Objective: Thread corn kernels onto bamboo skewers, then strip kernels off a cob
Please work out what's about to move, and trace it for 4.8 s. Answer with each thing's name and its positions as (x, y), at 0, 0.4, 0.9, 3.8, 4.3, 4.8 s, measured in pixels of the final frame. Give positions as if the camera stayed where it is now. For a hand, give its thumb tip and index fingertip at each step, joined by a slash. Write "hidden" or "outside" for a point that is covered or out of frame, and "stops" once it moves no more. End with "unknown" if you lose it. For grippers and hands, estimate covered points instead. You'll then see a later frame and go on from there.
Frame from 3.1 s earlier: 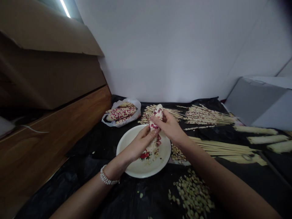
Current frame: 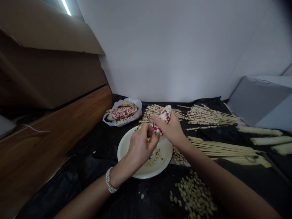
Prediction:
left hand: (154, 134)/(152, 135) (164, 141)/(166, 142) (157, 131)/(158, 127) unknown
right hand: (153, 117)/(160, 113) (159, 111)/(162, 112) (156, 114)/(162, 113) (151, 121)/(154, 116) (155, 116)/(156, 111) (154, 116)/(158, 116)

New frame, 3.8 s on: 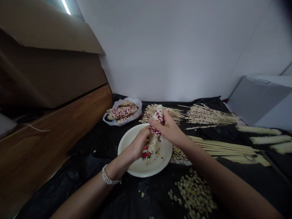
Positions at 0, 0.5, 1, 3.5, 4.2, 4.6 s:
right hand: (151, 120)/(153, 115) (155, 115)/(155, 110) (154, 115)/(158, 115) (153, 116)/(159, 113) (154, 116)/(162, 115) (152, 118)/(154, 114)

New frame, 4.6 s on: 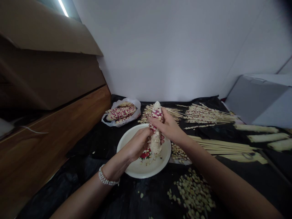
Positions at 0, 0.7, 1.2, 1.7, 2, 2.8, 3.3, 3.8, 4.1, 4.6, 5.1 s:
purple and white corn cob: (156, 127) (160, 124) (159, 123) (161, 123) (158, 124) (161, 118) (159, 119) (157, 122) (155, 123) (152, 124) (154, 121)
left hand: (156, 132)/(162, 134) (154, 130)/(155, 128) (157, 131)/(153, 130) (157, 130)/(156, 129) (154, 130)/(152, 131) (156, 130)/(153, 128) (149, 130)/(150, 131) unknown
right hand: (150, 119)/(152, 115) (152, 116)/(159, 113) (151, 117)/(161, 113) (156, 113)/(162, 112) (151, 119)/(158, 114) (156, 114)/(162, 110) (155, 114)/(159, 110) (155, 116)/(155, 111) (152, 121)/(155, 114) (149, 125)/(154, 117) (154, 116)/(155, 110)

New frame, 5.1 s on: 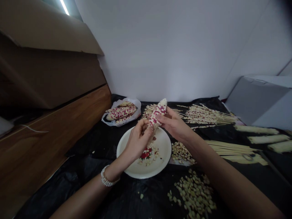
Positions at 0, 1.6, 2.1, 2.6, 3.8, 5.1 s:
right hand: (155, 116)/(156, 110) (157, 118)/(156, 110) (153, 121)/(154, 114) (154, 119)/(155, 113) (150, 124)/(154, 117) (150, 124)/(152, 114)

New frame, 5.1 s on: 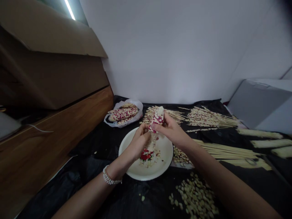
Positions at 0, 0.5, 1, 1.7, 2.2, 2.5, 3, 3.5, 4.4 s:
left hand: (152, 135)/(152, 130) (155, 126)/(153, 128) (151, 133)/(151, 130) (155, 127)/(153, 127) (155, 134)/(153, 131) (153, 127)/(154, 129) (157, 129)/(156, 128) (155, 124)/(156, 125) (152, 137)/(152, 129)
right hand: (152, 126)/(154, 116) (158, 119)/(158, 114) (153, 124)/(156, 117) (159, 119)/(159, 112) (153, 125)/(154, 117) (156, 121)/(158, 116) (157, 119)/(157, 113) (157, 120)/(158, 114) (151, 126)/(155, 120)

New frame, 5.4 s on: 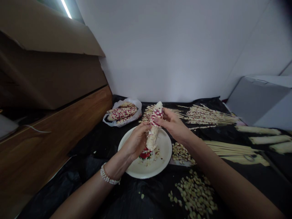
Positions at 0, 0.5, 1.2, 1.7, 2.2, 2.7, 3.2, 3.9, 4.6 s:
left hand: (153, 127)/(152, 124) (153, 124)/(154, 124) (153, 128)/(153, 127) (153, 137)/(153, 128) (149, 121)/(154, 124) (155, 125)/(158, 127) (152, 128)/(155, 131) (158, 131)/(153, 123) (154, 126)/(153, 124)
right hand: (154, 120)/(155, 115) (153, 121)/(154, 115) (150, 124)/(154, 118) (150, 125)/(153, 119) (156, 121)/(155, 113) (157, 118)/(157, 115) (153, 121)/(155, 117) (155, 118)/(156, 114) (154, 118)/(157, 115)

